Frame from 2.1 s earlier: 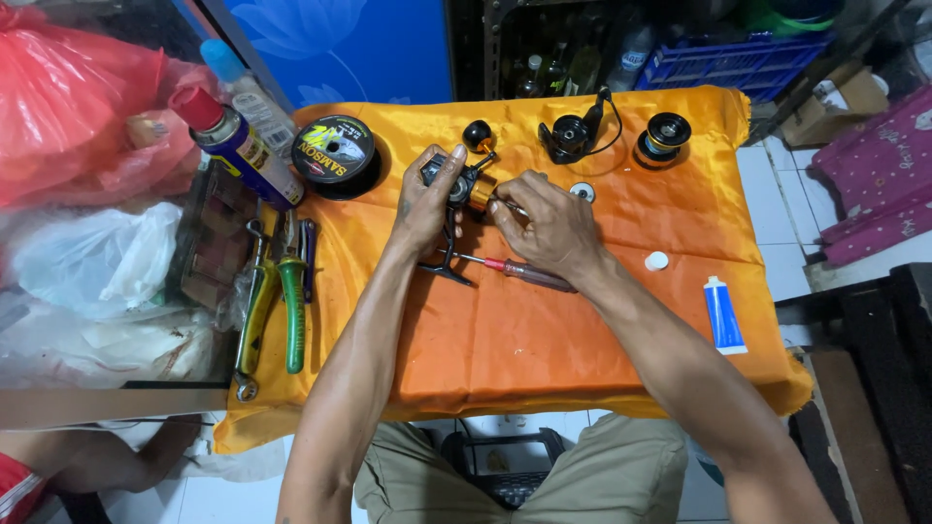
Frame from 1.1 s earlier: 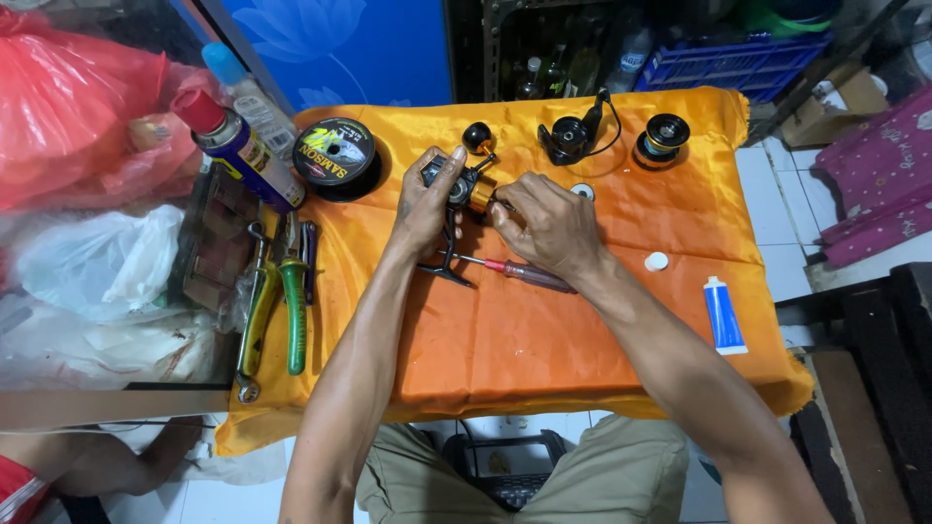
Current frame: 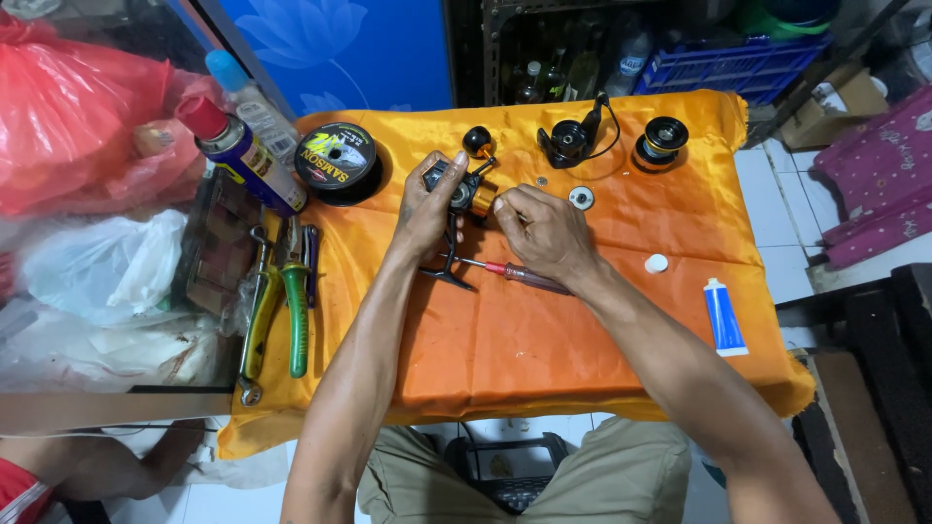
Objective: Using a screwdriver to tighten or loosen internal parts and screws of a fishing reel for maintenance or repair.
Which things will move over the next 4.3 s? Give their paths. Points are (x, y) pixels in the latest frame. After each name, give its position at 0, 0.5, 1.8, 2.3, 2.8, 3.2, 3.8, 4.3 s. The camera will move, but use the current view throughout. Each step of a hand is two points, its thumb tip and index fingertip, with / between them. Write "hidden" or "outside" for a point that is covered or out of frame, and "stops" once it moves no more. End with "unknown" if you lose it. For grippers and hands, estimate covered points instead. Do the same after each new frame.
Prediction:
left hand: (458, 151)/(455, 177) (466, 152)/(465, 183) (461, 149)/(463, 177) (417, 158)/(458, 169) (383, 175)/(457, 175) (394, 186)/(452, 178) (401, 169)/(468, 174) (408, 144)/(475, 167)
right hand: (501, 202)/(505, 217) (501, 202)/(498, 210) (497, 207)/(499, 199) (492, 214)/(494, 203) (490, 218)/(491, 217) (489, 220)/(489, 216) (494, 210)/(492, 216) (496, 211)/(498, 210)

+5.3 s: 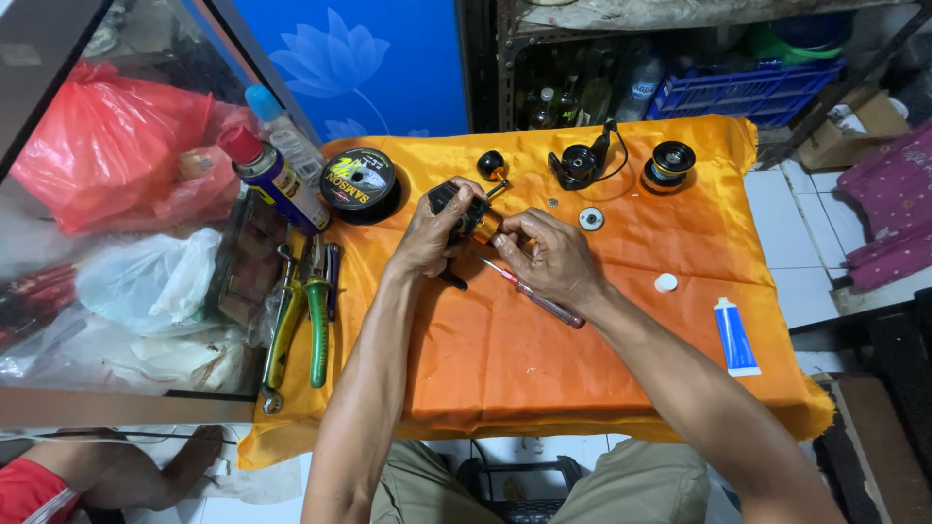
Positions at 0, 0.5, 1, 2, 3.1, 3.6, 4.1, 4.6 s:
left hand: (471, 183)/(483, 193) (468, 183)/(483, 197) (472, 188)/(485, 201) (471, 231)/(460, 171) (425, 215)/(448, 196) (429, 205)/(452, 192) (459, 221)/(462, 189) (474, 211)/(455, 201)
right hand: (501, 235)/(500, 234) (499, 235)/(501, 238) (501, 238)/(505, 241) (506, 250)/(509, 242) (495, 247)/(498, 257) (495, 247)/(503, 239) (507, 236)/(513, 256) (496, 244)/(502, 260)

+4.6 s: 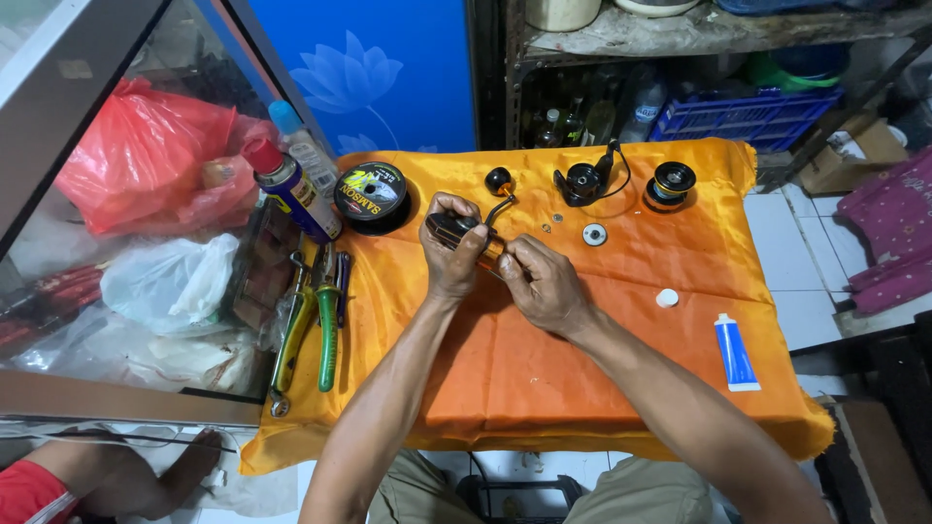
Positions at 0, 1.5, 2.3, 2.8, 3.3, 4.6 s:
black and gold fishing reel body: (467, 236) (472, 231) (486, 214) (489, 213) (488, 214) (487, 206)
left hand: (483, 223)/(465, 213) (433, 216)/(463, 207) (498, 223)/(480, 183) (498, 220)/(496, 204) (495, 218)/(494, 195) (484, 206)/(490, 185)
right hand: (504, 255)/(509, 271) (506, 250)/(504, 248) (528, 231)/(528, 223) (532, 227)/(529, 216) (531, 230)/(524, 232) (528, 227)/(527, 227)

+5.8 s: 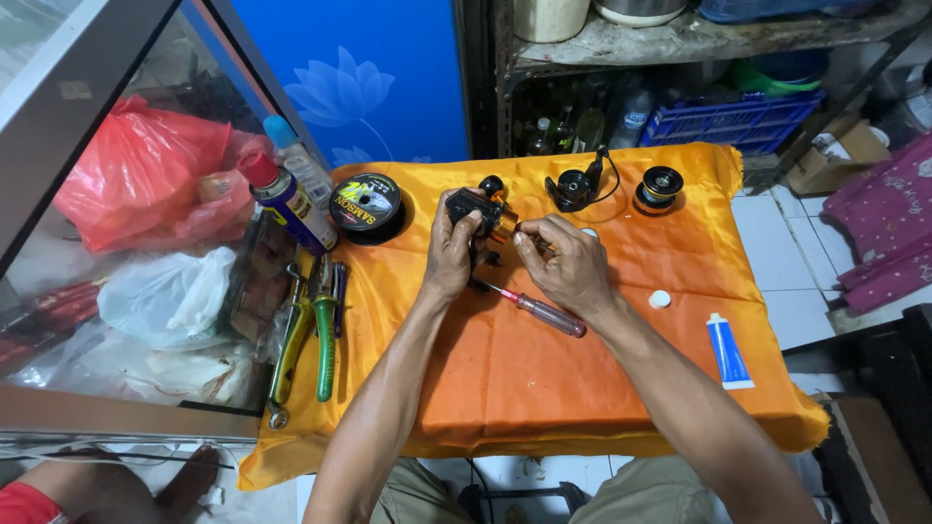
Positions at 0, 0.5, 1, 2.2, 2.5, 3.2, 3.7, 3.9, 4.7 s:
left hand: (478, 212)/(483, 192) (481, 218)/(481, 218) (481, 215)/(479, 217) (471, 208)/(469, 209) (475, 214)/(472, 215) (476, 211)/(474, 215) stops

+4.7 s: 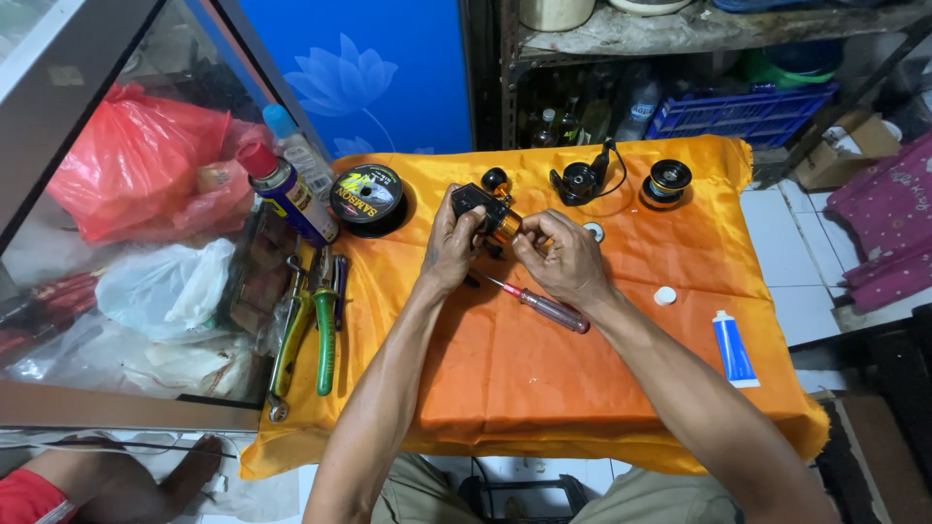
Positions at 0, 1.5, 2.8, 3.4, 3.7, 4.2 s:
right hand: (518, 236)/(520, 234) (517, 236)/(522, 236) (523, 236)/(518, 255) (517, 234)/(522, 232) (516, 233)/(521, 228) (522, 231)/(527, 247)

